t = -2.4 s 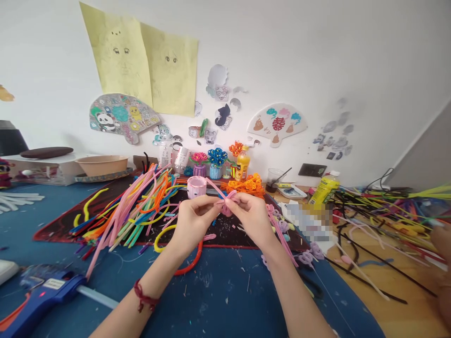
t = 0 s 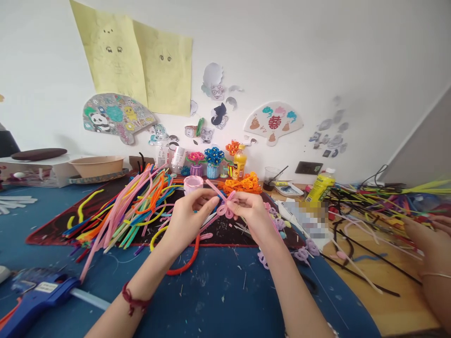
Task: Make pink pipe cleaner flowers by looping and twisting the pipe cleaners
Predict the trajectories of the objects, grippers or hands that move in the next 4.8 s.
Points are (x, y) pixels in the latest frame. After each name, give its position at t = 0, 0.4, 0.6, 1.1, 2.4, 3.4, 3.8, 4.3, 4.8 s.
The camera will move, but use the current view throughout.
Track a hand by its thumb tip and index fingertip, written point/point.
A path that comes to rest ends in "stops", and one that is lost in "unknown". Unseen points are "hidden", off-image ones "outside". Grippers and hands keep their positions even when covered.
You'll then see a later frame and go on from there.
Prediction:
left hand: (222, 201)/(222, 200) (216, 195)/(217, 193) (214, 195)/(219, 192) (227, 210)/(219, 216) (221, 204)/(221, 207) (222, 204)/(221, 204) (221, 219)/(214, 227) (210, 194)/(212, 199) (219, 206)/(219, 210)
right hand: (224, 203)/(228, 208) (223, 199)/(224, 197) (224, 199)/(226, 201) (225, 198)/(224, 204) (220, 201)/(220, 207) (220, 200)/(220, 204) (220, 206)/(224, 217) (223, 198)/(224, 204) (221, 203)/(223, 215)

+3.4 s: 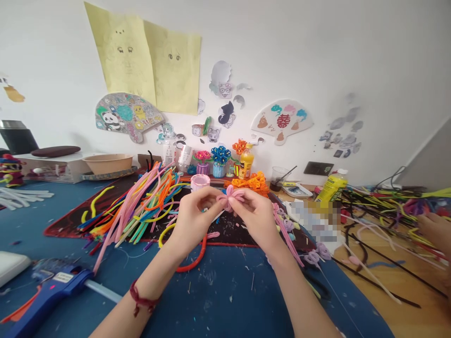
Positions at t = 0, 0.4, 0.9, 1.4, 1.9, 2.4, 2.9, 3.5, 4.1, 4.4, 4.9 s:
pink pipe cleaner flower: (230, 197) (231, 209) (230, 198) (231, 206) (234, 189) (233, 190) (238, 195) (239, 195) (235, 199) (232, 198) (236, 209)
left hand: (231, 202)/(230, 202) (230, 218)/(222, 225) (219, 192)/(220, 197) (228, 205)/(227, 208) (229, 204)/(231, 207) (225, 204)/(227, 205) (228, 209)/(232, 211) (234, 209)/(231, 197) (227, 214)/(231, 211) (228, 211)/(223, 217) (230, 216)/(228, 229)
right hand: (229, 199)/(229, 202) (229, 204)/(232, 215) (231, 196)/(233, 202) (229, 202)/(232, 214) (245, 188)/(235, 193) (229, 200)/(228, 197) (229, 201)/(232, 199) (232, 200)/(232, 206) (229, 204)/(234, 213) (228, 205)/(232, 215) (229, 207)/(241, 222)

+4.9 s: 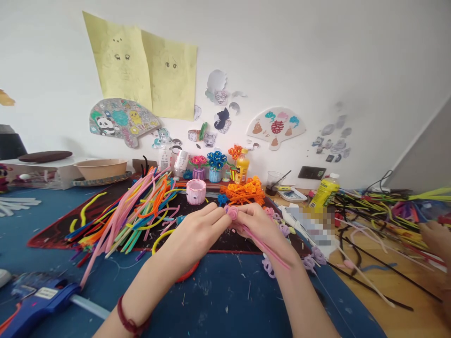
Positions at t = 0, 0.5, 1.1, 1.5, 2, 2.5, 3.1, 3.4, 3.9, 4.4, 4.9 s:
pink pipe cleaner flower: (232, 215) (229, 224) (226, 225) (229, 208) (220, 208) (220, 212) (223, 217) (222, 216) (221, 210) (219, 208) (225, 203)
left hand: (226, 223)/(223, 236) (227, 215)/(225, 234) (223, 213)/(222, 233) (228, 219)/(222, 218) (219, 207)/(218, 221) (226, 212)/(221, 226) (221, 215)/(225, 219) (222, 214)/(224, 219) (225, 208)/(220, 217) (223, 206)/(218, 214) (221, 209)/(219, 216)
right hand: (224, 213)/(237, 228) (228, 226)/(233, 235) (227, 231)/(229, 237) (228, 211)/(237, 228) (218, 211)/(219, 219) (221, 217)/(226, 223) (227, 219)/(229, 224) (225, 219)/(228, 224) (222, 215)/(226, 221) (223, 214)/(220, 221) (227, 210)/(230, 219)

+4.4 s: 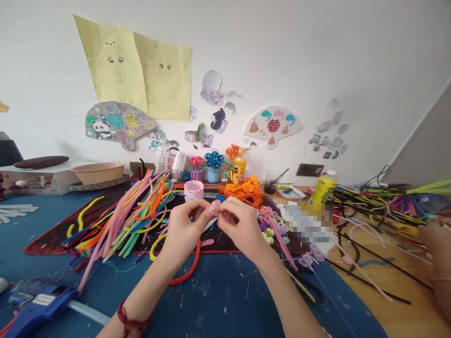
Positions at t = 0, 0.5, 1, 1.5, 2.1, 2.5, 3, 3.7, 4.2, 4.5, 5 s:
pink pipe cleaner flower: (215, 208) (222, 203) (224, 215) (224, 219) (223, 216) (218, 205) (221, 202) (215, 214) (214, 216) (213, 208) (212, 209)
left hand: (219, 206)/(215, 215) (217, 210)/(216, 216) (225, 215)/(221, 230) (224, 211)/(219, 231) (224, 210)/(223, 225) (215, 203)/(213, 207) (219, 213)/(215, 215) (214, 207)/(213, 219) (217, 206)/(216, 221) (215, 203)/(216, 210) (218, 204)/(216, 216)
right hand: (219, 214)/(217, 222) (223, 211)/(226, 219) (229, 219)/(232, 230) (230, 224)/(237, 231) (228, 220)/(234, 229) (215, 211)/(215, 220) (222, 206)/(223, 217) (216, 218)/(224, 228) (217, 220)/(224, 228) (216, 212)/(216, 221) (214, 216)/(215, 222)

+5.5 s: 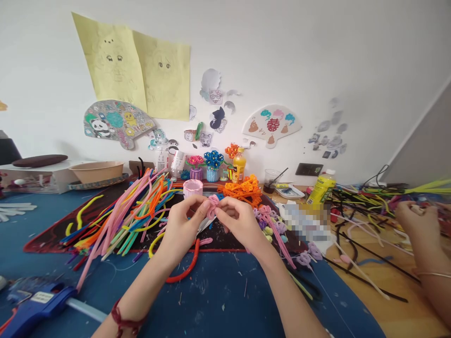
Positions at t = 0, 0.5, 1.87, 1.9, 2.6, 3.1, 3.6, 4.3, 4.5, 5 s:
pink pipe cleaner flower: (213, 205) (217, 204) (220, 215) (219, 215) (212, 212) (211, 212) (212, 213) (216, 217) (215, 216) (217, 200)
left hand: (214, 202)/(214, 210) (214, 204)/(213, 206) (219, 212)/(218, 218) (219, 212)/(218, 218) (208, 203)/(205, 220) (208, 202)/(203, 219) (212, 204)/(208, 212) (215, 212)/(214, 215) (215, 211)/(214, 213) (213, 208)/(213, 209)
right hand: (214, 210)/(214, 215) (218, 209)/(220, 214) (223, 216)/(228, 220) (222, 217)/(228, 221) (213, 215)/(215, 225) (212, 213)/(214, 225) (214, 210)/(217, 223) (217, 212)/(223, 225) (216, 212)/(221, 224) (217, 204)/(218, 214)

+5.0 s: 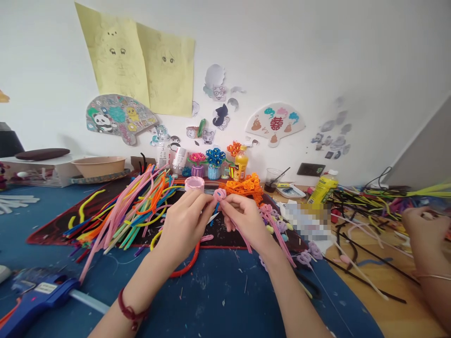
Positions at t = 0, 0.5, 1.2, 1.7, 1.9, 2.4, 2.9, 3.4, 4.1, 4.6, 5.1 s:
pink pipe cleaner flower: (219, 197) (217, 207) (216, 214) (214, 218) (216, 213) (217, 214) (217, 213) (222, 218) (216, 223) (221, 202) (219, 199)
left hand: (215, 205)/(215, 206) (215, 207)/(213, 216) (217, 207)/(215, 219) (222, 209)/(211, 222) (219, 206)/(215, 216) (218, 208)/(217, 215) (217, 202)/(213, 215) (224, 218)/(224, 216) (214, 212)/(217, 218) (216, 203)/(212, 193) (218, 205)/(210, 203)
right hand: (219, 201)/(220, 211) (220, 214)/(225, 222) (217, 216)/(225, 223) (215, 220)/(225, 227) (218, 217)/(225, 224) (220, 218)/(227, 223) (220, 218)/(226, 225) (222, 215)/(229, 225) (217, 226)/(223, 231) (223, 203)/(222, 213) (218, 204)/(220, 211)

